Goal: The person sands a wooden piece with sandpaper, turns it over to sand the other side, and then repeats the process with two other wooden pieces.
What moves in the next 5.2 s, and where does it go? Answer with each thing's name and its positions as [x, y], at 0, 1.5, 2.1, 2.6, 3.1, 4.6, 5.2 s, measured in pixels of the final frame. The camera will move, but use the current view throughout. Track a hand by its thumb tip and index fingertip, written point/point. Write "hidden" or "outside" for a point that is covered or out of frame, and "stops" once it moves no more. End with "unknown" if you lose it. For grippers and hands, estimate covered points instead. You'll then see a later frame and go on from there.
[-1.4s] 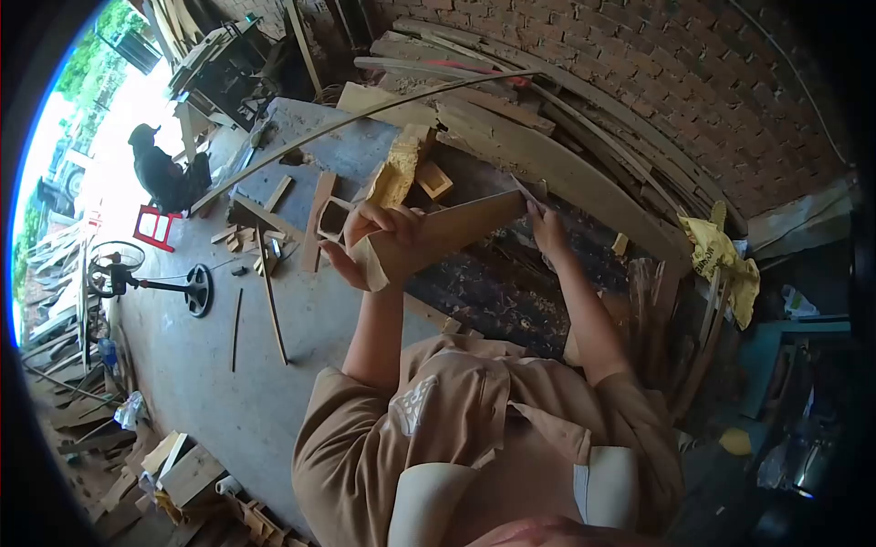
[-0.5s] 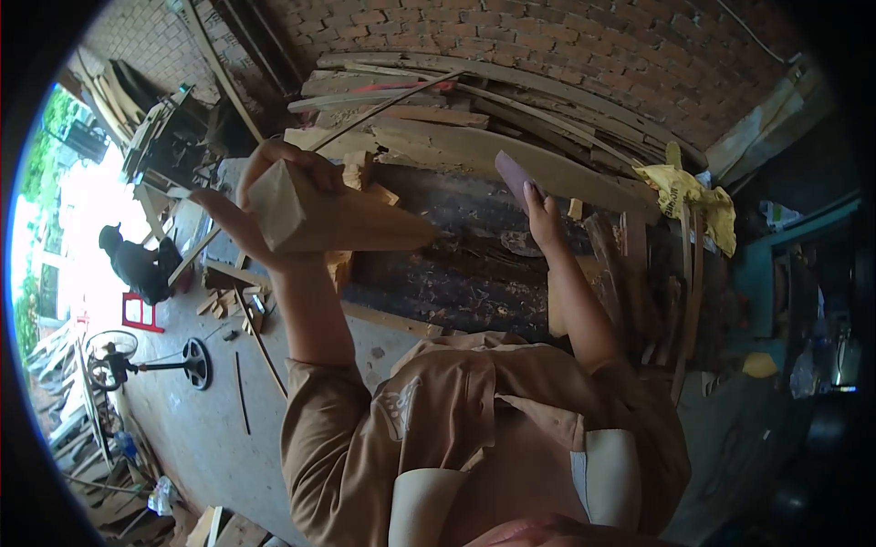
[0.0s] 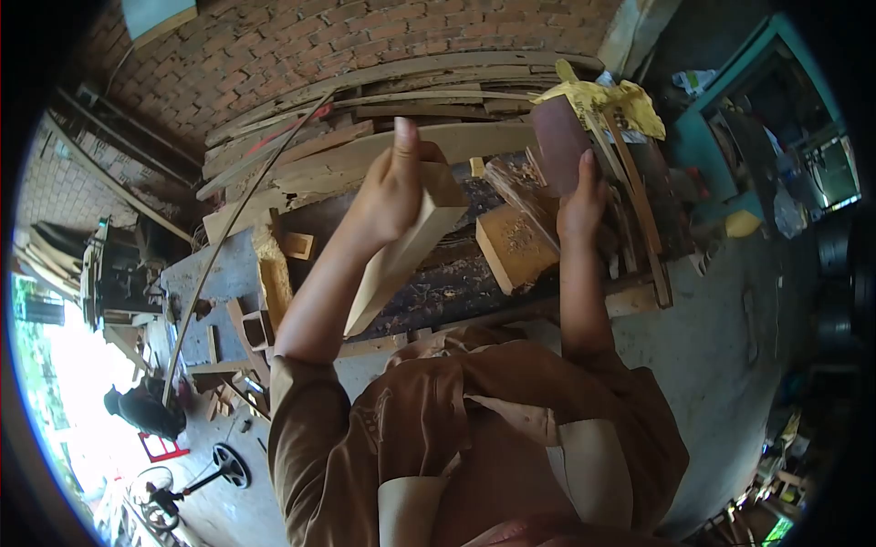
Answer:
tapered light wooden piece: [400, 257] [400, 295] [400, 295] [400, 295] [400, 295] [400, 295] [429, 288]
sandpaper sheet: [558, 144] [613, 221] [655, 213] [543, 169] [463, 156] [520, 173] [610, 227]
dark weathered wooden stick: [524, 209] [544, 225] [528, 183] [288, 231] [252, 263] [261, 267] [261, 267]
left hand: [395, 118]/[439, 177] [530, 227]/[541, 197] [507, 184]/[507, 177] [305, 248]/[293, 251] [268, 267]/[262, 275] [384, 238]/[367, 228] [508, 265]/[483, 240]
right hand: [590, 152]/[572, 148] [621, 231]/[614, 227] [673, 220]/[668, 215] [555, 172]/[562, 170] [471, 157]/[475, 152] [531, 185]/[529, 185] [618, 236]/[612, 233]

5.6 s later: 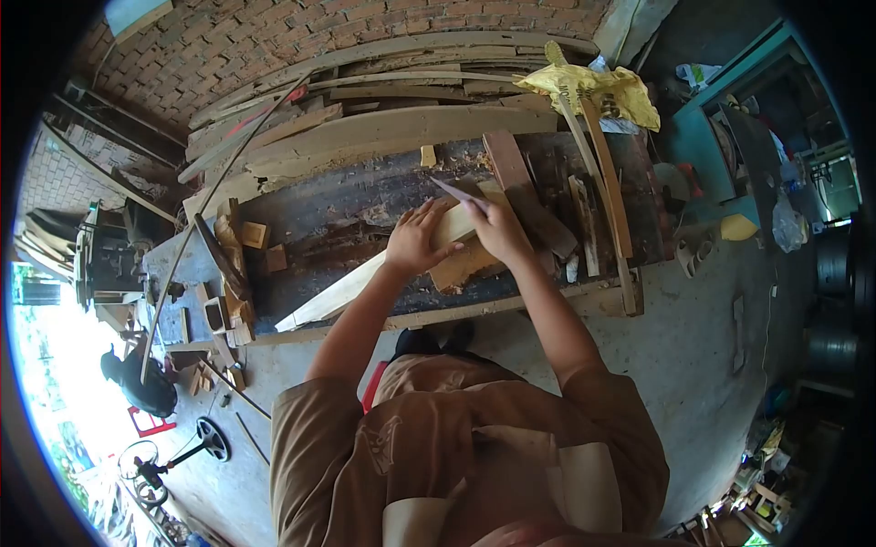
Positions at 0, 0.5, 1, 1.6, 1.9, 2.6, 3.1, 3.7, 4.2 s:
tapered light wooden piece: [372, 272] [366, 273] [363, 275] [361, 276] [364, 274] [360, 271] [421, 223] [406, 277] [385, 253]
sandpaper sheet: [461, 196] [459, 189] [447, 180] [473, 207] [460, 185] [473, 205] [457, 194] [459, 186] [515, 188]
left hand: [461, 250]/[445, 204] [458, 248]/[441, 206] [452, 245]/[439, 206] [455, 246]/[439, 208] [456, 246]/[442, 208] [451, 241]/[435, 208] [435, 235]/[413, 210] [430, 244]/[410, 211] [479, 249]/[480, 203]
right hand: [467, 207]/[464, 205] [456, 213]/[448, 196] [442, 203]/[437, 187] [464, 237]/[462, 218] [452, 207]/[447, 189] [461, 236]/[458, 219] [444, 219]/[440, 199] [465, 198]/[465, 194] [521, 203]/[518, 196]

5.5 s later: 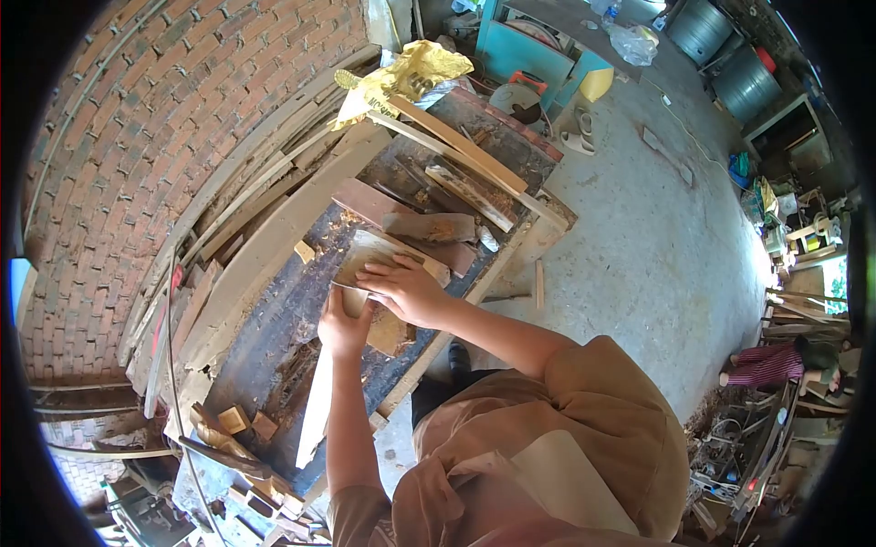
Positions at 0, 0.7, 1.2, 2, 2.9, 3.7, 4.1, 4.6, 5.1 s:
sandpaper sheet: [372, 264] [337, 253] [336, 256] [366, 260] [363, 261] [347, 253] [339, 252] [343, 251] [333, 252]
right hand: [377, 299]/[360, 284] [338, 287]/[330, 275] [346, 286]/[328, 273] [380, 289]/[365, 275] [379, 289]/[363, 277] [364, 282]/[346, 266] [349, 280]/[334, 265] [351, 279]/[338, 262] [344, 283]/[331, 267]

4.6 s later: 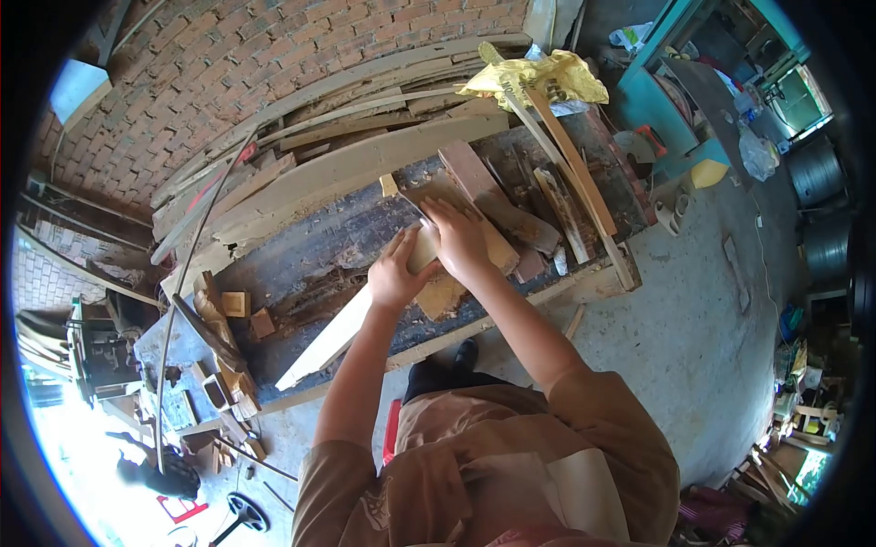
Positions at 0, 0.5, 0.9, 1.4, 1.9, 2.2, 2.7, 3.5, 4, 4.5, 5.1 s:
sandpaper sheet: [438, 201] [429, 197] [440, 215] [442, 214] [436, 206] [450, 221] [449, 227] [431, 199] [427, 200] [421, 200] [447, 217]
right hand: [432, 230]/[427, 208] [424, 231]/[419, 210] [438, 251]/[432, 228] [440, 250]/[434, 227] [433, 244]/[426, 220] [452, 263]/[444, 240] [451, 268]/[445, 248] [431, 235]/[422, 212] [433, 236]/[424, 213] [425, 236]/[416, 217] [449, 255]/[441, 231]

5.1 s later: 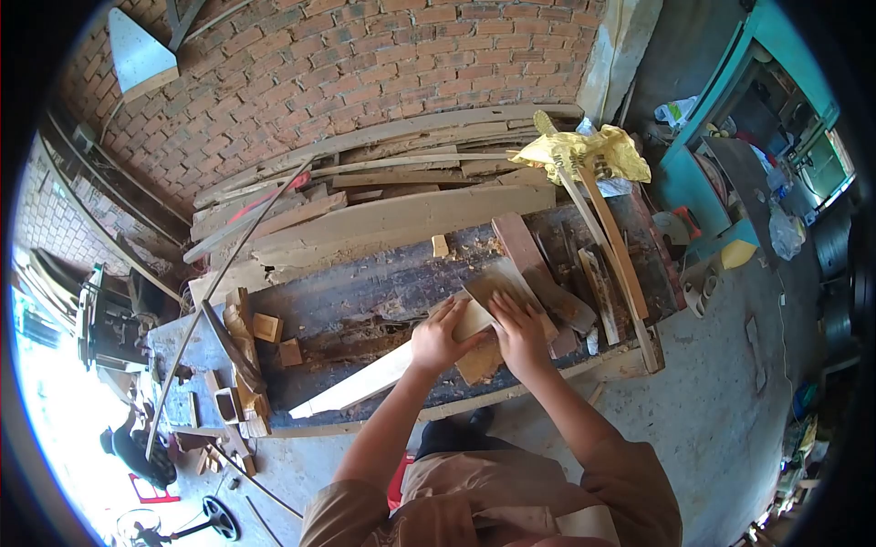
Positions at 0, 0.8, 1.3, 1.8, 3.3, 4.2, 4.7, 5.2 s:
sandpaper sheet: [500, 290] [485, 275] [481, 273] [478, 272] [489, 278] [536, 328] [555, 352] [570, 348]
left hand: [482, 337]/[461, 299] [479, 337]/[459, 300] [482, 337]/[460, 300] [480, 337]/[463, 299] [480, 336]/[459, 299] [484, 339]/[460, 302] [483, 337]/[453, 303] [485, 344]/[475, 311]
right hand: [496, 326]/[492, 302] [482, 309]/[478, 289] [476, 297]/[472, 279] [474, 303]/[470, 284] [486, 309]/[481, 289] [536, 347]/[538, 327] [557, 366]/[556, 350] [573, 366]/[571, 353]

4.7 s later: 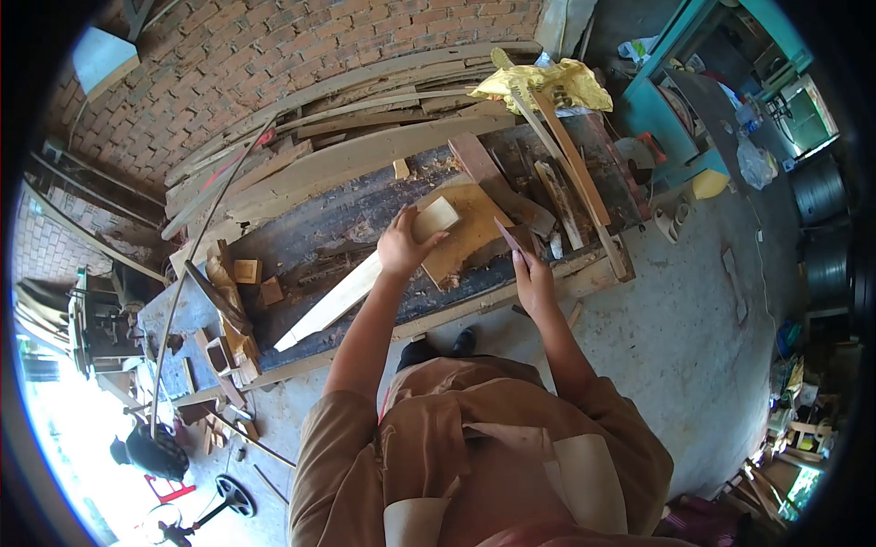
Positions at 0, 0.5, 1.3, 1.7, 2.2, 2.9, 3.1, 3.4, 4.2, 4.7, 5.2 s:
sandpaper sheet: [512, 241] [525, 236] [433, 191] [436, 190] [430, 186] [456, 206] [463, 202] [456, 220] [455, 203] stops
left hand: [443, 236]/[413, 208] [445, 241]/[432, 210] [441, 232]/[417, 215] [439, 237]/[417, 218] [432, 233]/[417, 220] [443, 240]/[422, 220] [444, 238]/[422, 218] [439, 241]/[421, 224] stops
right hand: [515, 253]/[513, 241] [530, 252]/[528, 243] [436, 212]/[428, 197] [434, 216]/[428, 199] [424, 210]/[421, 195] [447, 237]/[445, 218] [450, 234]/[448, 214] [445, 251]/[443, 231] [438, 229]/[438, 206] [436, 232]/[433, 210] [435, 238]/[433, 218]

